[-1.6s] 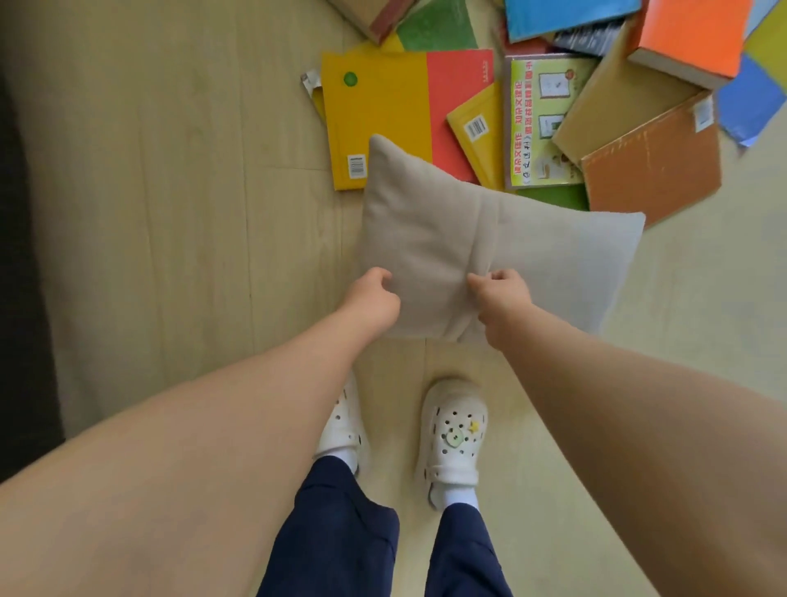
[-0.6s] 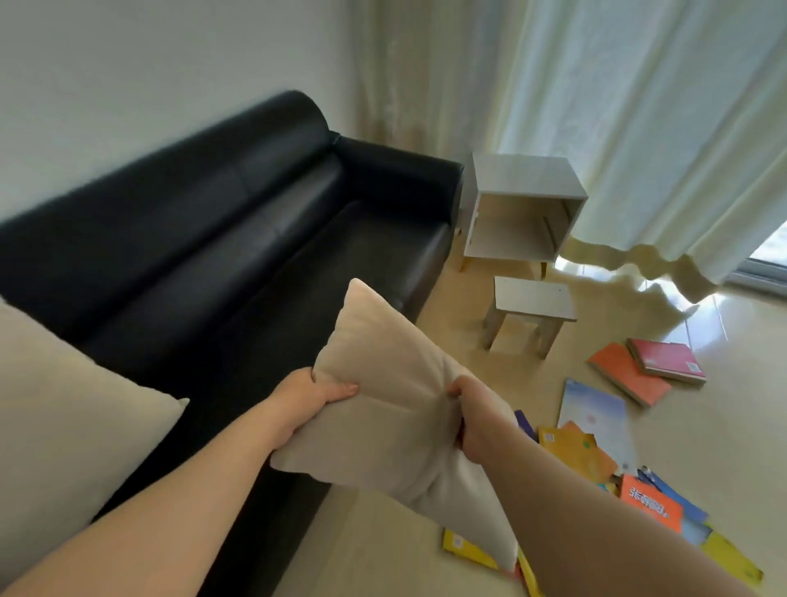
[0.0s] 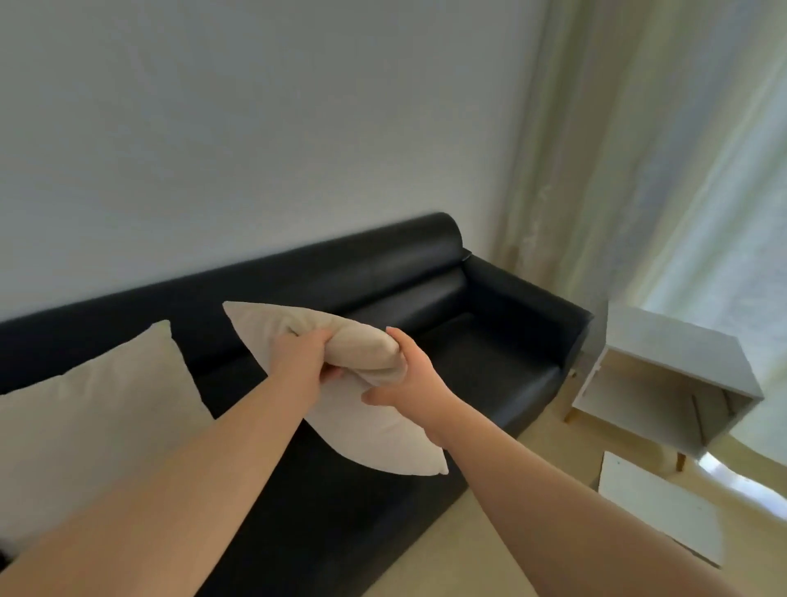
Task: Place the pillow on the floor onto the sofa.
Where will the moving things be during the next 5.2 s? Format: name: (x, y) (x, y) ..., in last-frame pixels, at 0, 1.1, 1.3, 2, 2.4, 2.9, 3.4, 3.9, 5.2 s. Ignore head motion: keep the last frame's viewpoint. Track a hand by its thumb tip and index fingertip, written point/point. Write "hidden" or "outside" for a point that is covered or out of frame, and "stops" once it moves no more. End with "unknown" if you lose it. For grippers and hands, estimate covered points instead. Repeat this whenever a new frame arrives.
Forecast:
small beige pillow: (350, 388) (269, 356) (293, 359) (348, 387) (327, 400) (293, 418) (291, 413) (318, 385) (318, 385)
left hand: (336, 324)/(321, 329) (209, 283)/(206, 287) (255, 292)/(253, 294) (295, 362)/(277, 345) (261, 357)/(256, 358) (223, 372)/(217, 375) (234, 379)/(223, 360) (274, 363)/(271, 355) outside
right hand: (357, 388)/(377, 328) (303, 286)/(318, 267) (269, 296)/(275, 272) (373, 317)/(383, 319) (358, 325)/(366, 329) (330, 333)/(341, 339) (326, 338)/(332, 334) (333, 357)/(340, 357) outside

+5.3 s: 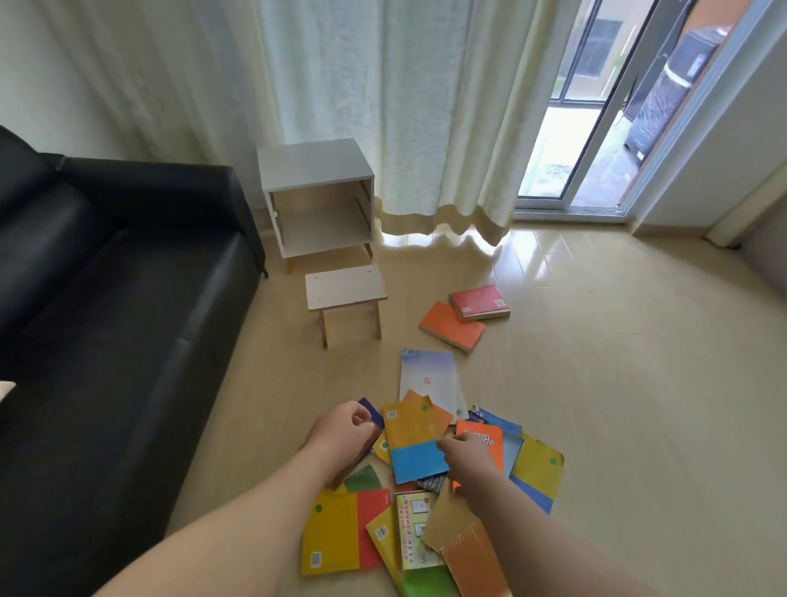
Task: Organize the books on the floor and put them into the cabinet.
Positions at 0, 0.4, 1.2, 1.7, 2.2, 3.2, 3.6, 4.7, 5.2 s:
thick red book: (480, 303) (480, 303) (480, 303) (480, 303) (480, 303) (472, 302) (462, 319) (479, 249) (447, 168)
plain orange book: (451, 326) (451, 326) (451, 326) (451, 326) (451, 326) (451, 326) (442, 329) (456, 268) (460, 178)
left hand: (369, 417)/(370, 412) (301, 297)/(306, 298) (406, 183)/(409, 189) (493, 168)/(495, 174) (493, 224)/(492, 229) (471, 294)/(470, 294) (456, 312)/(456, 309) (475, 247)/(479, 251) (438, 176)/(446, 169)
right hand: (441, 444)/(440, 446) (347, 317)/(350, 321) (427, 204)/(427, 205) (501, 192)/(500, 189) (490, 245)/(488, 243) (466, 309)/(464, 319) (457, 322)/(454, 330) (479, 258)/(485, 271) (452, 192)/(466, 191)

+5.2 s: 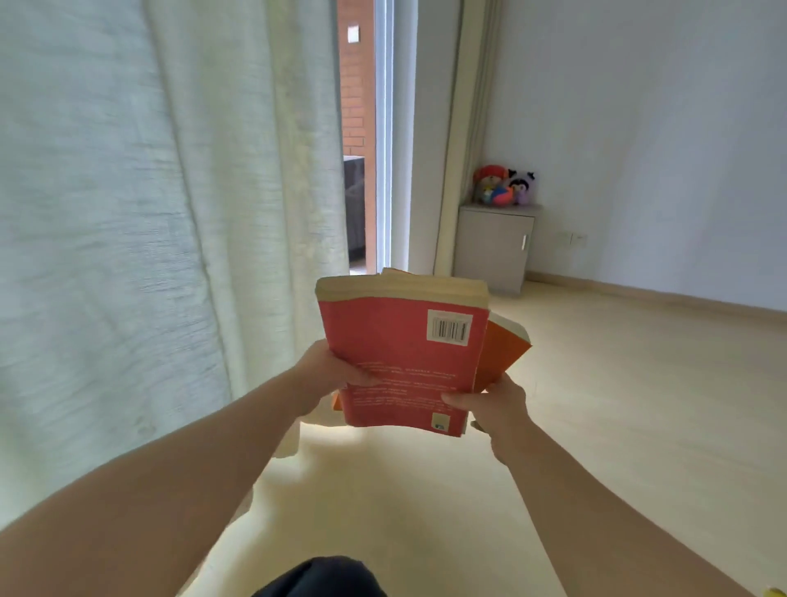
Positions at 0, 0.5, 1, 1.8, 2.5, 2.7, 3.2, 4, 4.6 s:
thick red book: (403, 354) (147, 344) outside outside outside outside hidden hidden hidden
plain orange book: (498, 351) (259, 311) outside outside outside outside hidden hidden hidden
left hand: (369, 391)/(375, 360) (123, 390)/(111, 363) outside outside outside outside (454, 437)/(457, 445) outside outside
right hand: (441, 396)/(461, 370) (229, 376)/(245, 346) outside outside outside (17, 534)/(44, 500) (477, 460)/(476, 456) unknown

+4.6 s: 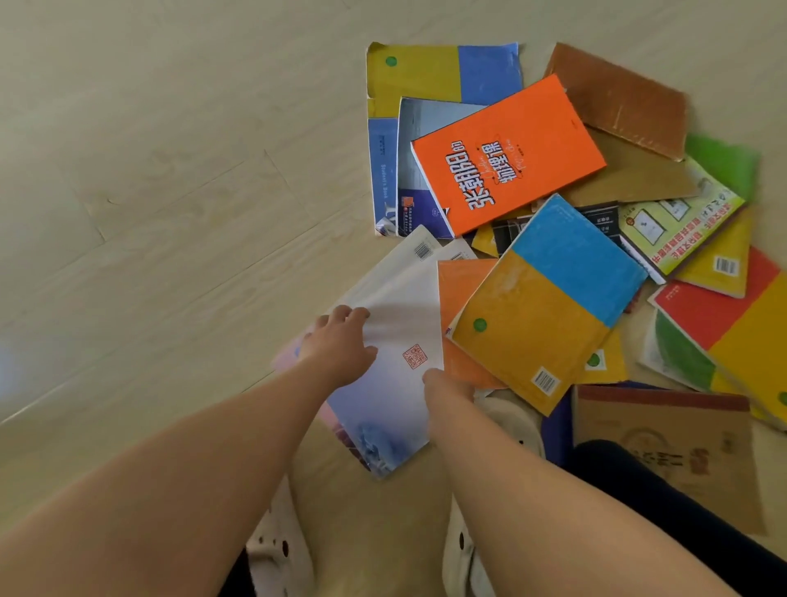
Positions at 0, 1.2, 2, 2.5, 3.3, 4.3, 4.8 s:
yellow and light blue book: (547, 302) (526, 294) (459, 301) (428, 314) (434, 340) (352, 355) hidden
pale blue and pink booklets: (381, 357) (377, 413) (377, 413) (377, 413) (353, 406) (264, 521) hidden
left hand: (372, 342)/(364, 307) (445, 315)/(443, 320) (370, 378)/(381, 375) (342, 323)/(341, 327) (383, 326)/(340, 299) (245, 330)/(181, 357) unknown
right hand: (419, 377)/(431, 378) (501, 338)/(536, 357) (403, 347)/(395, 352) (409, 361)/(412, 391) (450, 361)/(470, 402) (389, 327)/(414, 324) unknown

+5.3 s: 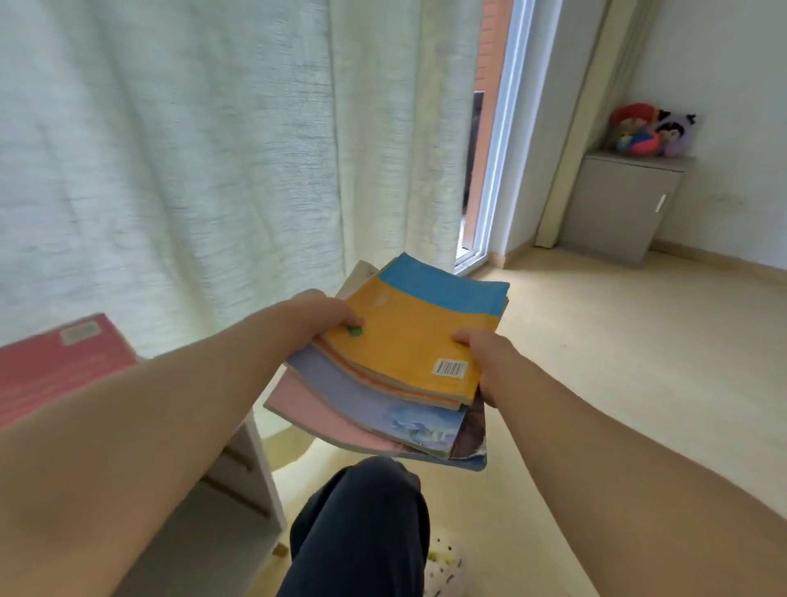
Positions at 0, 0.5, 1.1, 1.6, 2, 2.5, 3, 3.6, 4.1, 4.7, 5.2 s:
yellow and light blue book: (418, 326) (30, 329) outside outside hidden hidden hidden hidden hidden hidden hidden
pale blue and pink booklets: (369, 410) (11, 467) outside outside hidden hidden hidden hidden hidden hidden hidden
left hand: (368, 322)/(342, 319) outside outside outside/(21, 401) (477, 410)/(486, 408) outside outside outside outside outside outside
right hand: (444, 336)/(454, 339) (143, 323)/(152, 321) outside (81, 421)/(78, 419) (523, 431)/(516, 432) outside outside outside outside outside outside

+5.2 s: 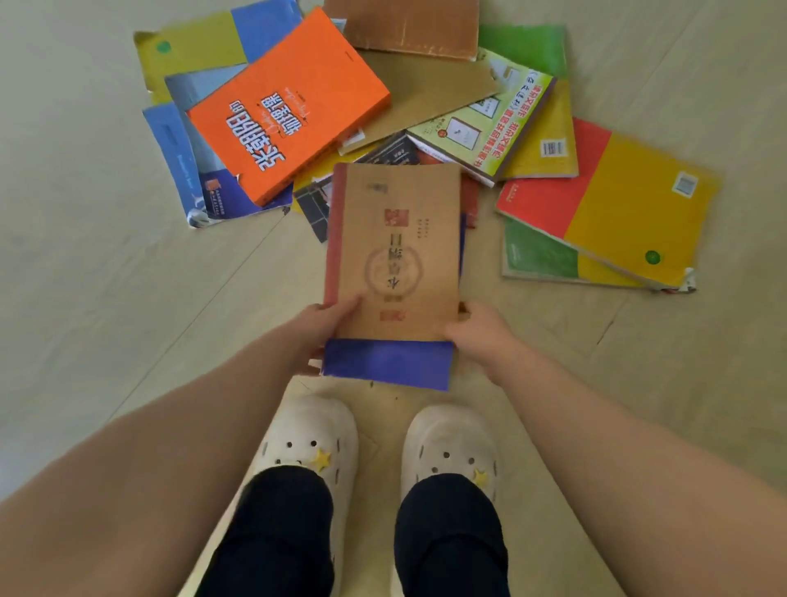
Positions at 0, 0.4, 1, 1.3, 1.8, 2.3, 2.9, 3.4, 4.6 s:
brown book with red spine: (395, 252) (389, 255) (388, 255) (388, 257) (385, 258) (385, 258) (385, 258) (360, 180) (291, 143)
dark blue book: (391, 361) (397, 372) (391, 370) (406, 367) (419, 368) (419, 368) (419, 368) (327, 362) (273, 387)
red and yellow book: (611, 201) (611, 201) (613, 196) (595, 217) (541, 327) (540, 321) (418, 291) (393, 291) (361, 283)
green and yellow book: (553, 257) (553, 257) (524, 233) (509, 222) (459, 330) (459, 314) (322, 241) (305, 235) (246, 216)
left hand: (363, 293)/(354, 320) (385, 267)/(326, 266) (384, 266)/(332, 259) (380, 282)/(317, 257) (447, 284)/(453, 303) (448, 301)/(450, 291) (330, 264)/(319, 257) (351, 264)/(321, 249) (308, 241)/(307, 257)
right hand: (428, 323)/(434, 312) (493, 273)/(546, 211) (541, 223)/(546, 201) (531, 246)/(526, 246) (500, 279)/(511, 264) (557, 317)/(600, 314) (462, 292)/(473, 292) (424, 290)/(453, 282) (396, 268)/(396, 289)

